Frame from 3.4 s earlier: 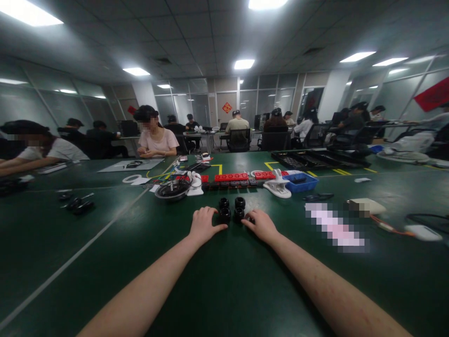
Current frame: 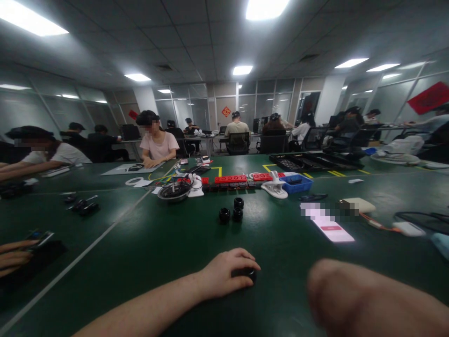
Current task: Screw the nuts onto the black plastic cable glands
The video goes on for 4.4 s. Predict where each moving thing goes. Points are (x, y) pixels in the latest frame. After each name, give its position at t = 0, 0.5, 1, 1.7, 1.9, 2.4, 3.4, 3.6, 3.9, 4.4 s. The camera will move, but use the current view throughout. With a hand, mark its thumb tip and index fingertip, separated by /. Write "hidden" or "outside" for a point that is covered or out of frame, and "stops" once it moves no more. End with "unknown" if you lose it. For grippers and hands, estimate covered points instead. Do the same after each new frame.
black plastic cable gland with nut: (245, 275) (247, 270) (244, 266) (241, 267) (238, 265) (236, 258) (236, 254) (235, 254) (237, 257) (238, 260)
left hand: (251, 283)/(260, 270) (254, 297)/(249, 244) (249, 283)/(244, 261) (247, 278)/(244, 258) (241, 274)/(244, 257) (237, 267)/(240, 252) (243, 264)/(235, 252) (245, 265)/(235, 252) (244, 268)/(238, 252) (240, 268)/(241, 254)

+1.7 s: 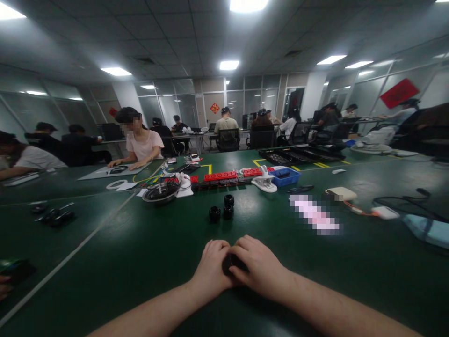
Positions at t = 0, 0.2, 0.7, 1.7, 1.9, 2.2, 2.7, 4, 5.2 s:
black plastic cable gland with nut: (233, 266) (230, 265) (228, 258) (227, 253) (226, 253) (228, 256) (229, 259) (225, 253) (226, 253)
left hand: (239, 277)/(236, 257) (233, 273)/(236, 256) (229, 267)/(232, 251) (235, 263)/(226, 251) (237, 263)/(226, 251) (236, 266)/(229, 251) (232, 267)/(233, 253) (225, 258)/(224, 253) (235, 262)/(223, 252)
right hand: (234, 268)/(229, 258) (235, 268)/(226, 260) (234, 270)/(226, 265) (237, 255)/(233, 248) (234, 258)/(231, 244) (230, 259)/(229, 247) (230, 264)/(226, 252) (235, 275)/(223, 273) (239, 252)/(232, 250)

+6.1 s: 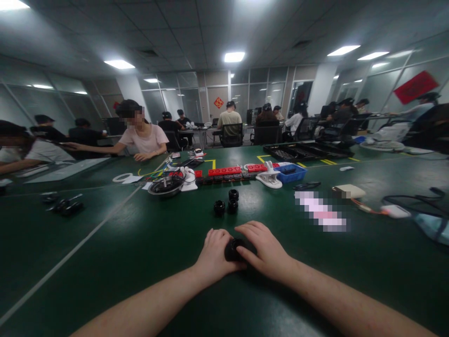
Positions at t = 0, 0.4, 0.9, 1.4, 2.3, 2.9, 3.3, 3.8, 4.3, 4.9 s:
black plastic cable gland with nut: (234, 250) (234, 251) (236, 250) (235, 250) (229, 243) (229, 240) (230, 240) (231, 243) (234, 247) (236, 250)
left hand: (244, 266)/(233, 244) (239, 273)/(235, 246) (241, 270)/(236, 248) (238, 263)/(238, 248) (232, 253)/(231, 241) (235, 250)/(228, 239) (236, 251)/(228, 239) (237, 257)/(232, 241) (239, 262)/(235, 245) (239, 263)/(238, 248)
right hand: (240, 249)/(234, 233) (240, 249)/(234, 235) (235, 257)/(235, 238) (237, 257)/(231, 245) (236, 258)/(228, 252) (241, 250)/(238, 251) (241, 245)/(242, 242) (239, 244)/(238, 239) (238, 247)/(237, 232) (237, 256)/(235, 245)

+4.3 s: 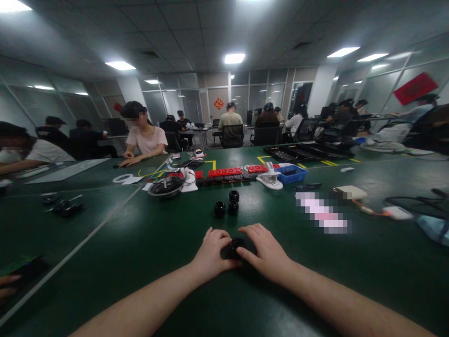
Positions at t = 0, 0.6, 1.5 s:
left hand: (240, 264)/(236, 247) (240, 265)/(239, 250) (234, 256)/(232, 244)
right hand: (239, 249)/(238, 234) (238, 258)/(236, 246) (237, 264)/(233, 261)

